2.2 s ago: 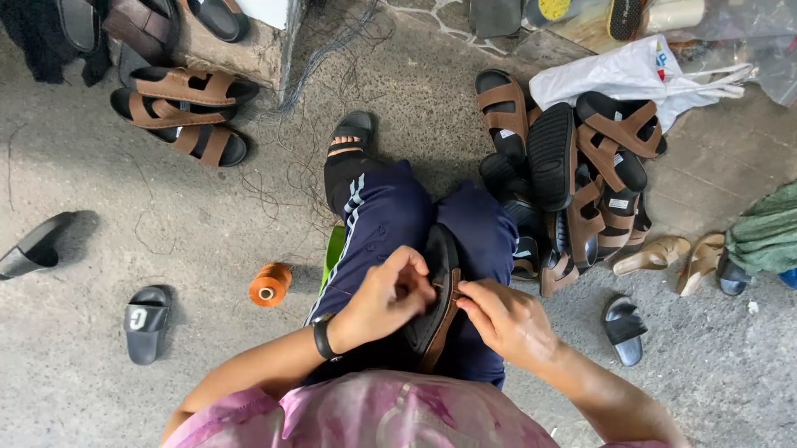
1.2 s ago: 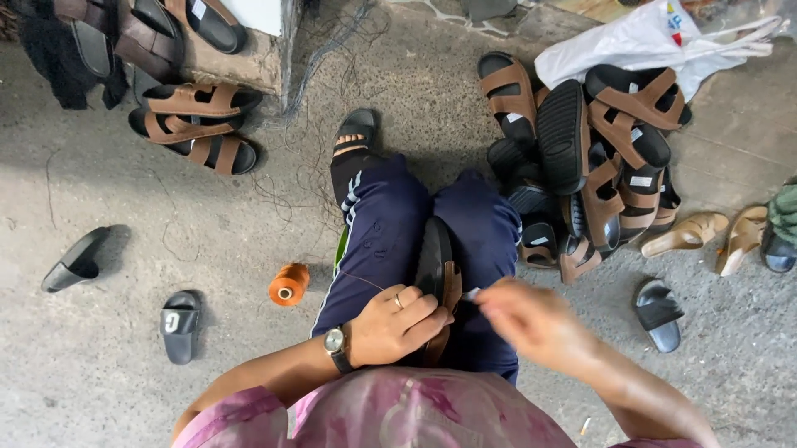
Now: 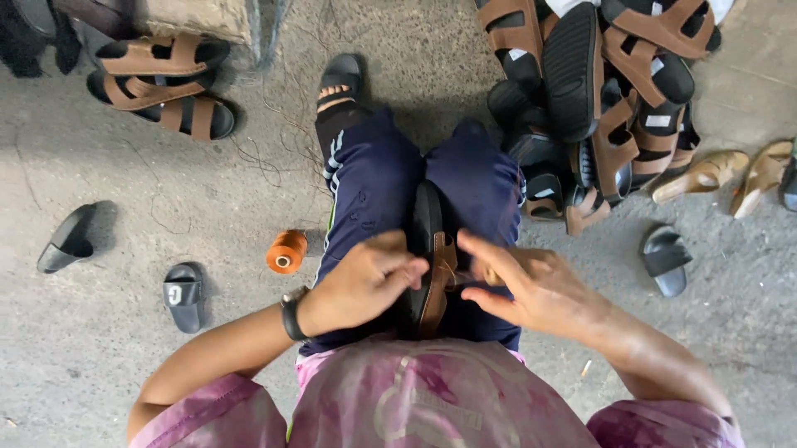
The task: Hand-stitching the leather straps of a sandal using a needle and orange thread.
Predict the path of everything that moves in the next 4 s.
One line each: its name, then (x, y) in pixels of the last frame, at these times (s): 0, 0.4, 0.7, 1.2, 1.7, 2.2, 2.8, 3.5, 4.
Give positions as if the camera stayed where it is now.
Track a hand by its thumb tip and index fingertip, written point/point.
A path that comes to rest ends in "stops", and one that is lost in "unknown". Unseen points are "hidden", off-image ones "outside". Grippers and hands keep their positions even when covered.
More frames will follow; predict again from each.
brown leather sandal with black sole: (431, 259) (431, 259) (431, 259) (427, 257) (425, 255) (446, 248) (427, 267) stops
stitching awl with wooden handle: (483, 274) (483, 259) (473, 250) (474, 245) (470, 253) (487, 275) (450, 286) (451, 318) (673, 257)
length of orange thread: (436, 270) (416, 216) (400, 235) (414, 248) (412, 249) (317, 253) (429, 297) (453, 285) (474, 278)
left hand: (423, 266)/(413, 286) (416, 126)/(414, 179) (360, 157)/(365, 145) (425, 273)/(417, 226) (431, 274)/(423, 226) (442, 322)/(451, 283) (407, 302)/(420, 302) (421, 305)/(427, 310) (423, 308)/(415, 306)
right hand: (470, 287)/(464, 235) (464, 269)/(451, 264) (480, 259)/(448, 244) (482, 256)/(445, 244) (488, 264)/(445, 244) (486, 291)/(488, 275) (450, 289)/(451, 277) (471, 332)/(441, 319) (655, 272)/(673, 261)

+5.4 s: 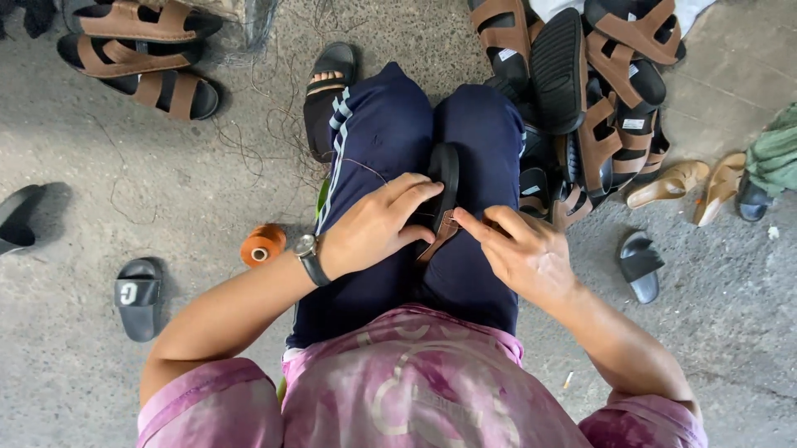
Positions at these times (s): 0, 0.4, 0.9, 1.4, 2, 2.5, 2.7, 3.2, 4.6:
brown leather sandal with black sole: (442, 205) (445, 203) (445, 195) (462, 203) (455, 211) (453, 203) (451, 209) (453, 221) (447, 200)
stitching awl with wooden handle: (483, 221) (488, 223) (460, 208) (489, 231) (476, 235) (521, 240) (492, 259) (502, 280) (481, 222)
length of orange thread: (366, 169) (369, 172) (369, 172) (359, 190) (452, 229) (484, 233) (368, 216) (373, 226) (414, 181)
left hand: (436, 238)/(437, 189) (443, 236)/(448, 187) (443, 238)/(445, 191) (449, 247)/(436, 220) (444, 246)/(439, 222) (463, 239)/(478, 223) (466, 260)/(454, 261) (481, 293)/(460, 294) (391, 76)/(377, 75)
right hand: (489, 228)/(459, 212) (496, 229)/(466, 208) (470, 220)/(450, 199) (486, 239)/(491, 215) (475, 245)/(477, 228) (542, 268)/(512, 239) (487, 281)/(479, 256) (483, 278)/(478, 248) (493, 230)/(475, 207)

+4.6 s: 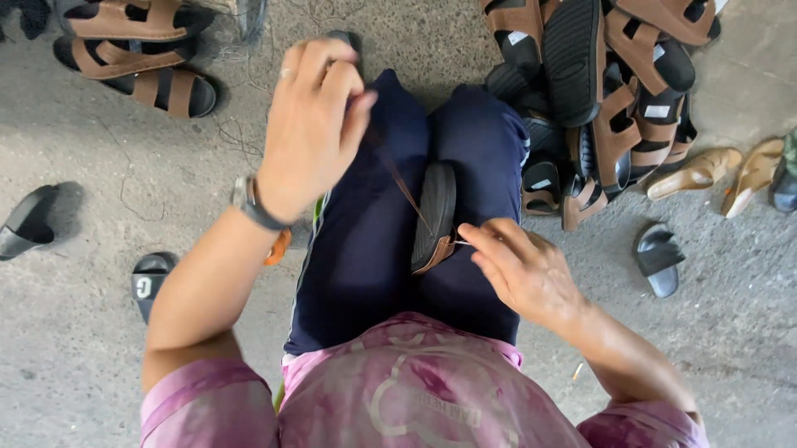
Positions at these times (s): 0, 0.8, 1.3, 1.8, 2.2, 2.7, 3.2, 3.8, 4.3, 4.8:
brown leather sandal with black sole: (435, 219) (441, 215) (446, 216) (447, 214) (440, 211) (437, 220) (438, 241) (434, 228) stops
stitching awl with wooden handle: (471, 243) (463, 238) (458, 239) (459, 243) (520, 241) (498, 292) (640, 315) (495, 277) (498, 267) (493, 247)
length of orange thread: (405, 193) (363, 184) (363, 184) (447, 233) (483, 240) (459, 267) (487, 261) (426, 232) (439, 245) (418, 225)
left hand: (368, 93)/(351, 94) (439, 256)/(442, 208) (442, 263)/(436, 205) (432, 255)/(429, 226) (450, 256)/(454, 248) (449, 285)/(437, 286) (440, 297)/(441, 246) (409, 216)/(428, 228) (426, 243)/(421, 240) (419, 249)/(384, 224)
right hand: (483, 252)/(464, 227) (494, 251)/(463, 230) (466, 245)/(463, 229) (466, 253)/(462, 235) (556, 261)/(516, 235) (466, 288)/(465, 288) (645, 283)/(627, 312) (472, 265)/(457, 271) (468, 258)/(451, 258) (464, 247)/(449, 239)

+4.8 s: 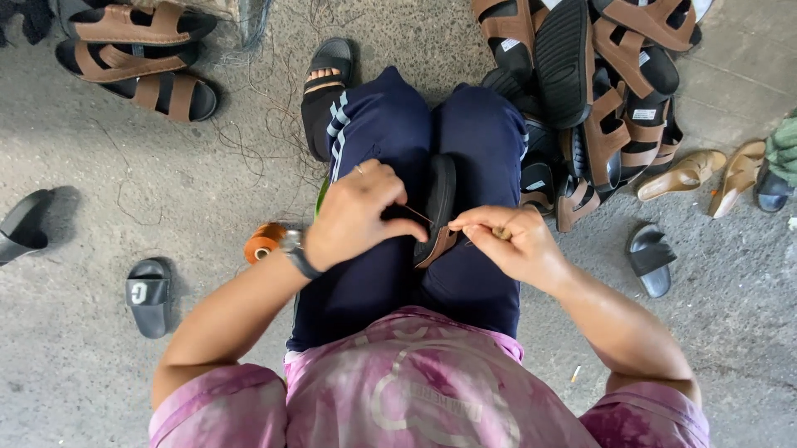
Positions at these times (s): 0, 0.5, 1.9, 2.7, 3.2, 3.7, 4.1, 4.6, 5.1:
brown leather sandal with black sole: (437, 214) (440, 215) (454, 200) (449, 204) (444, 221) stops
stitching awl with wooden handle: (496, 231) (491, 239) (471, 230) (505, 260) (493, 256) (509, 329) (553, 291) hidden hidden
length of orange thread: (421, 215) (354, 195) (317, 246) (483, 228) (461, 249) (468, 277) (483, 257) (539, 230) (441, 229)
left hand: (423, 234)/(389, 210) (432, 248)/(435, 202) (429, 242)/(444, 247) (450, 244)/(446, 213) (435, 250)/(426, 244) (436, 255)/(424, 260) (438, 246)/(425, 227) (474, 232)/(449, 188) (499, 254)/(499, 250)
right hand: (468, 232)/(453, 224) (489, 241)/(461, 225) (474, 237)/(479, 221) (509, 286)/(469, 255) (473, 264)/(466, 262) (488, 314)/(476, 301) (520, 276)/(509, 267) (510, 242)/(531, 232) (491, 258)/(499, 254)

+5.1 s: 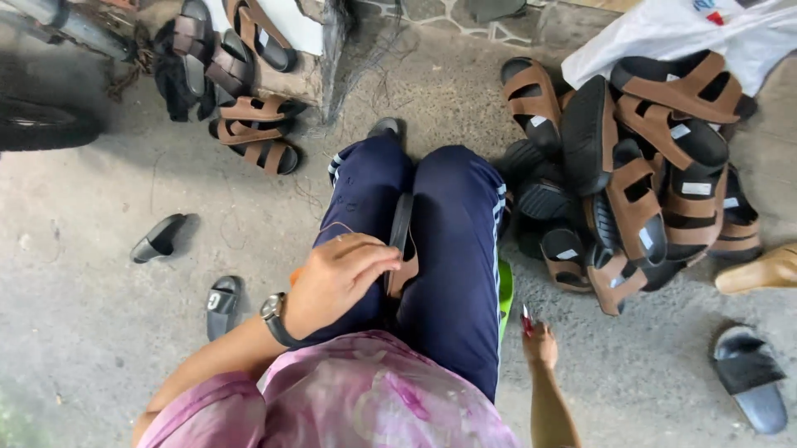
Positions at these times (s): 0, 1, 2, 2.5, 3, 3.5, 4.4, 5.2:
brown leather sandal with black sole: (401, 246) (401, 246) (404, 246) (404, 247) (404, 246) (412, 244) (440, 240) (446, 212)
stitching awl with wooden handle: hidden (422, 289) (431, 302) (441, 310) (443, 313) (427, 315) hidden (543, 312)
length of orange thread: (336, 227) (322, 237) (381, 248) (371, 250) (366, 253) (372, 252) (401, 243) (326, 256)
red thread snips: (527, 324) (369, 270) (377, 279) (393, 286) (396, 288) (376, 296) (349, 261) (512, 290)
left hand: (395, 261)/(396, 258) (353, 296)/(355, 300) (383, 259)/(380, 249) (382, 252)/(370, 255) (377, 251)/(365, 257) (381, 258)/(375, 251) (408, 263)/(397, 251) (414, 262)/(401, 236)
right hand: (523, 330)/(534, 328) (396, 266)/(395, 250) (405, 280)/(411, 258) (415, 287)/(423, 266) (417, 288)/(427, 267) (403, 289)/(405, 269) (389, 250)/(393, 251) (510, 287)/(529, 273)

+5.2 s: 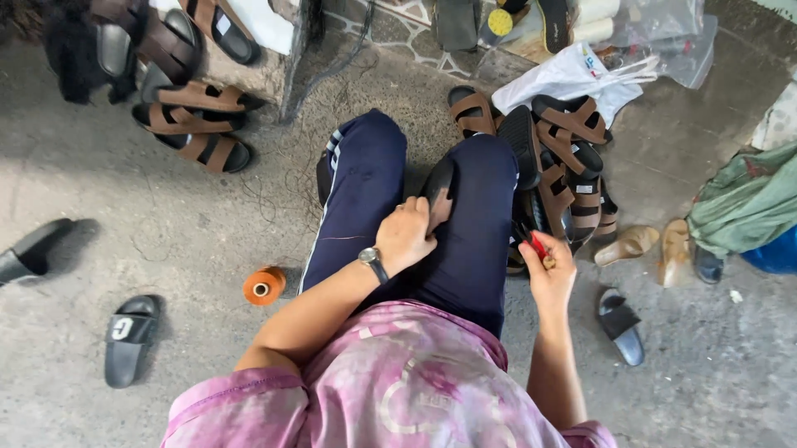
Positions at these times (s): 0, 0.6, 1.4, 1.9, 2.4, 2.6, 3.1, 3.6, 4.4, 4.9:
brown leather sandal with black sole: (436, 202) (362, 194) (348, 172) (242, 175) (147, 127) (184, 82) stops
stitching awl with wooden handle: (548, 260) hidden hidden hidden hidden hidden hidden hidden (622, 291) (455, 250)
red thread snips: (533, 241) (481, 321) hidden hidden hidden hidden (485, 316) (485, 316) (485, 316) hidden
brown leather sandal with black sole: (543, 254) (543, 254) (543, 254) (543, 254) (543, 254) (543, 254) (543, 254) (541, 249) (589, 243) (414, 214)
left hand: (431, 237)/(422, 213) (367, 185)/(390, 163) (323, 172)/(331, 164) (223, 188)/(220, 199) (112, 133)/(139, 149) (162, 128)/(192, 146) (281, 258)/(284, 252) (295, 244)/(293, 241) (423, 229)/(430, 215) (403, 260)/(390, 206)
right hand: (519, 246)/(534, 232) (481, 315)/(488, 321) (497, 349)/(496, 348) unknown

